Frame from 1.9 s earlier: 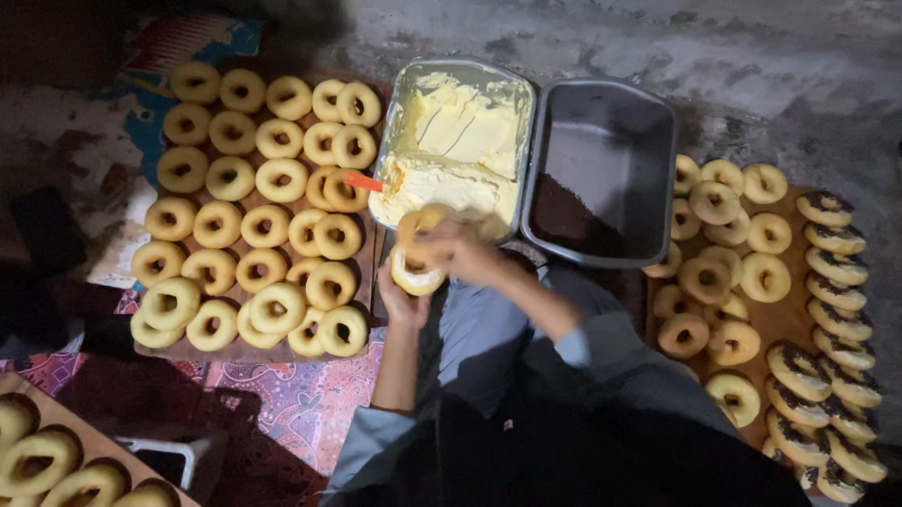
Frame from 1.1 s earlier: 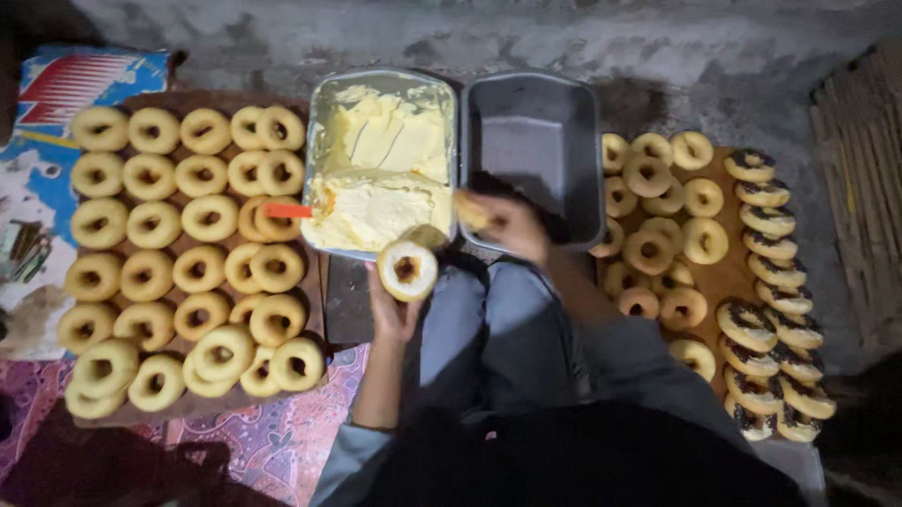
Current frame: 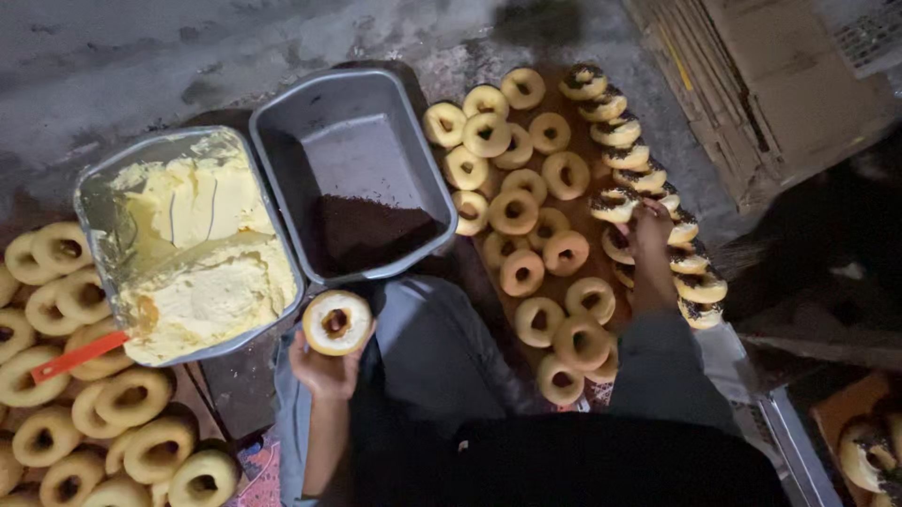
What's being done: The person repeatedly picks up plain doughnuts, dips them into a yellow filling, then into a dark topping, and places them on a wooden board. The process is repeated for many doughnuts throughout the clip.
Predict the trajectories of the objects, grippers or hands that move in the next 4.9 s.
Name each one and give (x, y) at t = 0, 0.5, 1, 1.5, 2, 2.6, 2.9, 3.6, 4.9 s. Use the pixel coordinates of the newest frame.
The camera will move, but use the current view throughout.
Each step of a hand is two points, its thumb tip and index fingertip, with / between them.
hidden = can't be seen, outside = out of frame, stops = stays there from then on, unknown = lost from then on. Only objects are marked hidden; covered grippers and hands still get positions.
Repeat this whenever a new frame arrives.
ring doughnut: (337, 323) (399, 317) (364, 216) (472, 205) (657, 194) (605, 177) stops
ring doughnut: (565, 175) (565, 175) (565, 175) (565, 175) (576, 165) (500, 155) (493, 163) stops
ring doughnut: (550, 132) (550, 132) (550, 132) (550, 132) (550, 132) (550, 132) (551, 122) (402, 211) (204, 400)
ring doughnut: (523, 89) (523, 89) (523, 89) (523, 89) (523, 89) (523, 89) (523, 89) (369, 246) (253, 376)
left hand: (295, 332)/(325, 301) (367, 294)/(388, 284) (291, 325)/(308, 309) (374, 277)/(388, 271) (563, 191)/(560, 168) (502, 178)/(495, 151) (514, 209)/(499, 172) (351, 230)/(365, 208) (183, 429)/(201, 385)
right hand: (637, 204)/(645, 193) (441, 275)/(422, 262) (371, 226)/(362, 211) (506, 202)/(496, 192) (673, 211)/(685, 193) (632, 175)/(641, 161) (563, 111)/(568, 103) (409, 191)/(401, 174) (203, 398)/(182, 380)

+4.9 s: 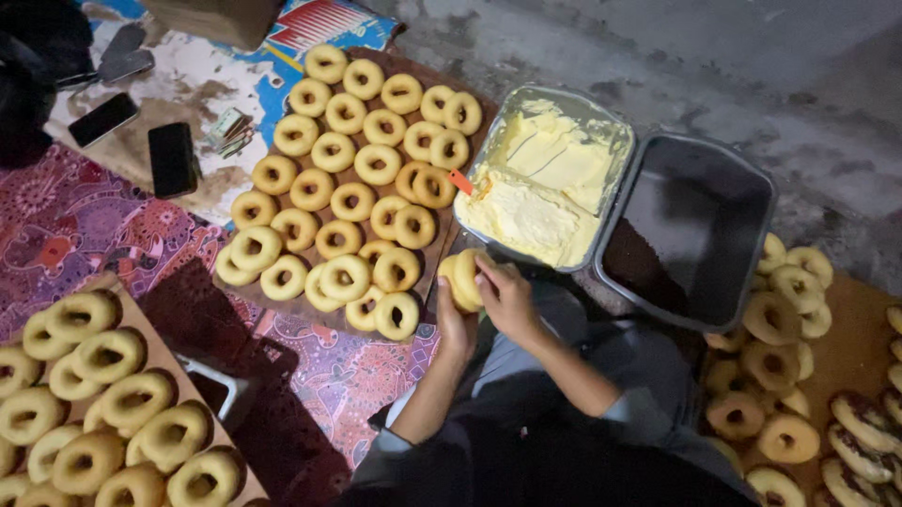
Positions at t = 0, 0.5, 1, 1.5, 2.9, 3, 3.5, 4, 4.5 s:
ring doughnut: (474, 277) (511, 216) (514, 206) (530, 206) (655, 247) (631, 257) (714, 314) (888, 379) (899, 388)
ring doughnut: (454, 283) (447, 274) (398, 250) (346, 200) (547, 292) (564, 315) (545, 307) (558, 302) (613, 351)
left hand: (438, 279)/(461, 264) (411, 273)/(439, 258) (360, 255)/(386, 237) (299, 204)/(327, 184) (521, 269)/(554, 273) (540, 286)/(570, 293) (523, 286)/(551, 292) (531, 284)/(557, 282) (608, 313)/(624, 320)
right hand: (478, 277)/(479, 255) (503, 229)/(496, 208) (506, 220)/(499, 203) (519, 221)/(516, 201) (640, 248)/(647, 229) (628, 261)/(633, 241) (750, 329)/(737, 312) outside (694, 335)/(674, 320)

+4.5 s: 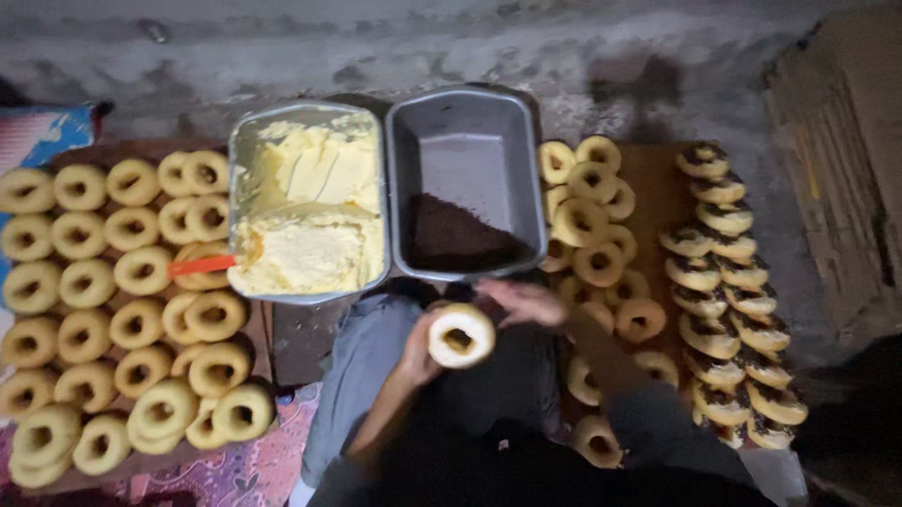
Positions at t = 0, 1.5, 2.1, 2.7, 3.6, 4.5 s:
ring doughnut: (459, 337) (672, 206) (680, 197) stops
ring doughnut: (640, 320) (640, 320) (640, 320) (653, 414) (334, 335) (300, 265)
ring doughnut: (633, 411) (633, 411) (633, 411) (634, 420) (334, 341) (306, 331)
left hand: (435, 307)/(456, 302) (366, 305)/(396, 293) (370, 309)/(401, 297) (383, 318)/(407, 310) (287, 344)/(326, 321) (263, 349)/(284, 321)
right hand: (509, 288)/(492, 281) (694, 203)/(707, 193) (659, 298)/(652, 290) (670, 396)/(668, 384) (336, 331)/(333, 299) (305, 296)/(282, 285)

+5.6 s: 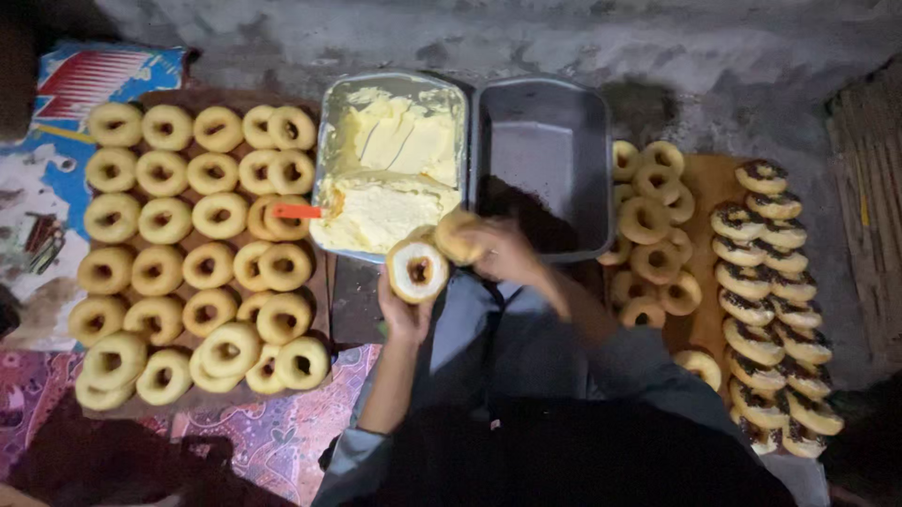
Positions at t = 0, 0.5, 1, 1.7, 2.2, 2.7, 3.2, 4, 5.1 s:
ring doughnut: (458, 237) (515, 212) (717, 193) hidden hidden hidden hidden (736, 196) hidden
ring doughnut: (417, 270) (461, 297) (433, 292) (496, 303) (521, 218) (601, 224) (730, 159) (722, 174) (722, 174)
ring doughnut: (695, 370) (695, 370) (695, 370) (695, 370) (695, 370) (695, 370) (695, 370) (695, 370) (668, 320)
ring doughnut: (697, 427) (697, 427) (697, 427) (697, 427) (697, 427) (697, 427) (697, 427) (697, 427) (656, 332)
left hand: (382, 265)/(412, 249) (431, 285)/(459, 277) (405, 281)/(431, 272) (479, 280)/(499, 277) (453, 276)/(474, 273) (441, 272)/(465, 267) (443, 265)/(471, 259) (441, 284)/(469, 280) (464, 302)/(491, 300)
right hand: (476, 260)/(460, 236) (520, 219)/(509, 201) (745, 198)/(740, 190) (588, 249)/(570, 240) (520, 224)/(516, 208) (641, 218)/(630, 215) (751, 162)/(763, 154) (723, 369)/(723, 370) (660, 318)/(665, 306)

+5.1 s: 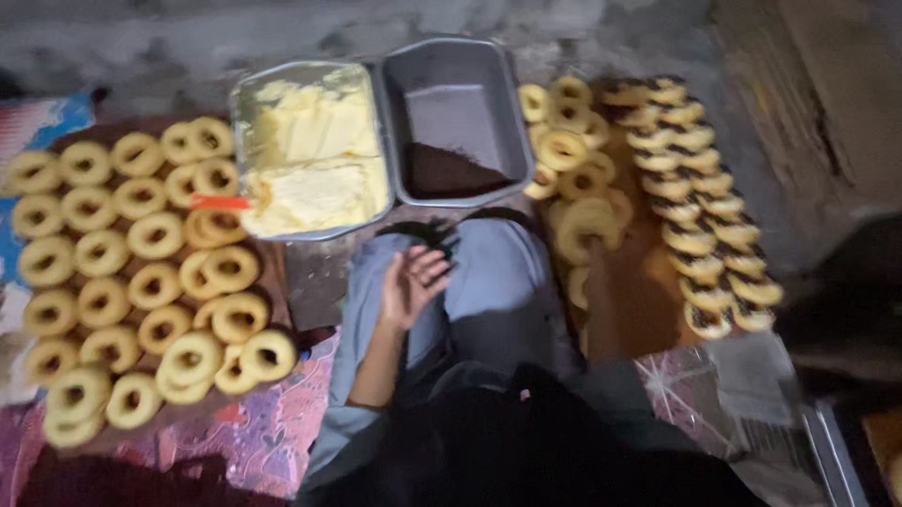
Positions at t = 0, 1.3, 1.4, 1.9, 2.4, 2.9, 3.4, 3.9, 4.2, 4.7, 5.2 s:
ring doughnut: (592, 225) (283, 259) (289, 229) (326, 210) (353, 229) (441, 168) (573, 221) (672, 326) (668, 318) stops
ring doughnut: (579, 237) (299, 272) (308, 272) (331, 263) (338, 235) (412, 246) (399, 252) (400, 254) (403, 253) (443, 224) (464, 162)
left hand: (397, 254)/(424, 248) (281, 278)/(297, 257) (280, 279)/(295, 258) (307, 272)/(322, 254) (308, 241)/(334, 220) (384, 247)/(410, 237) (368, 248)/(390, 237) (367, 252)/(392, 235) (369, 252)/(396, 237) (396, 235)/(423, 233) (381, 234)/(407, 229)
right hand: (585, 226)/(589, 215) (315, 269)/(293, 256) (315, 254)/(296, 238) (327, 248)/(316, 221) (387, 259)/(359, 237) (447, 180)/(438, 166) (602, 233)/(593, 221) (705, 338)/(699, 331) (693, 315)/(703, 315) (467, 196)/(458, 191) (469, 180)/(465, 164)

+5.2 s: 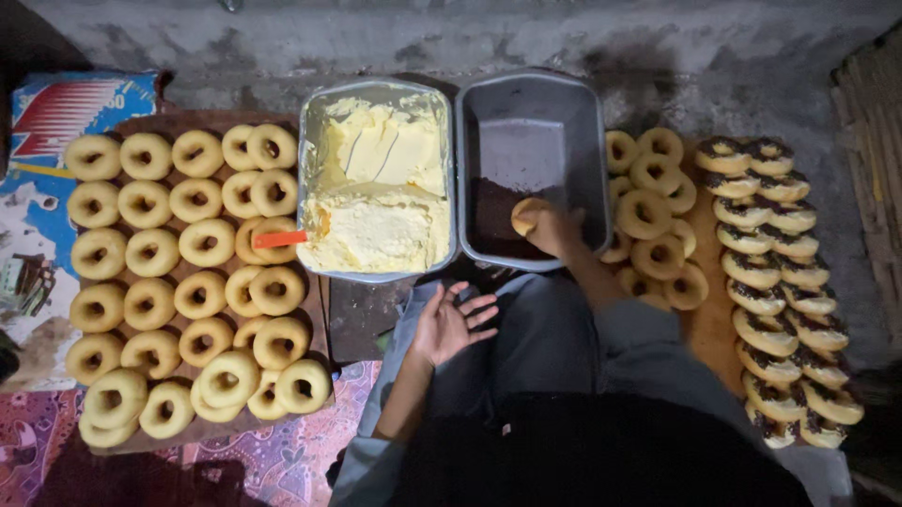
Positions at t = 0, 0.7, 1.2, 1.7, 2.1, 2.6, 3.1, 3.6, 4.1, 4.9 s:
ring doughnut: (531, 217) (732, 389) (737, 392) (729, 397) stops
ring doughnut: (685, 286) (685, 286) (685, 286) (710, 262) (614, 264) (392, 304) (359, 281) (381, 258) (393, 304) (506, 203)
ring doughnut: (657, 255) (657, 255) (657, 255) (657, 255) (584, 262) (388, 330) (357, 321) (357, 325) (384, 316) (468, 319)
left hand: (437, 289)/(465, 287) (432, 294)/(462, 293) (434, 298)/(464, 296) (431, 298)/(458, 294) (454, 304)/(484, 297) (356, 328)/(383, 303) (325, 326)/(346, 300) (328, 334)/(346, 305) (348, 318)/(372, 292) (431, 310)/(458, 298)
right hand: (532, 232)/(529, 213) (743, 400)/(752, 390) (754, 373)/(754, 369) (668, 255)/(667, 250) (600, 267)/(600, 255) (406, 320)/(395, 296) (375, 301)/(359, 286) (375, 281)/(363, 263) (408, 324)/(391, 303) (512, 196)/(513, 180)

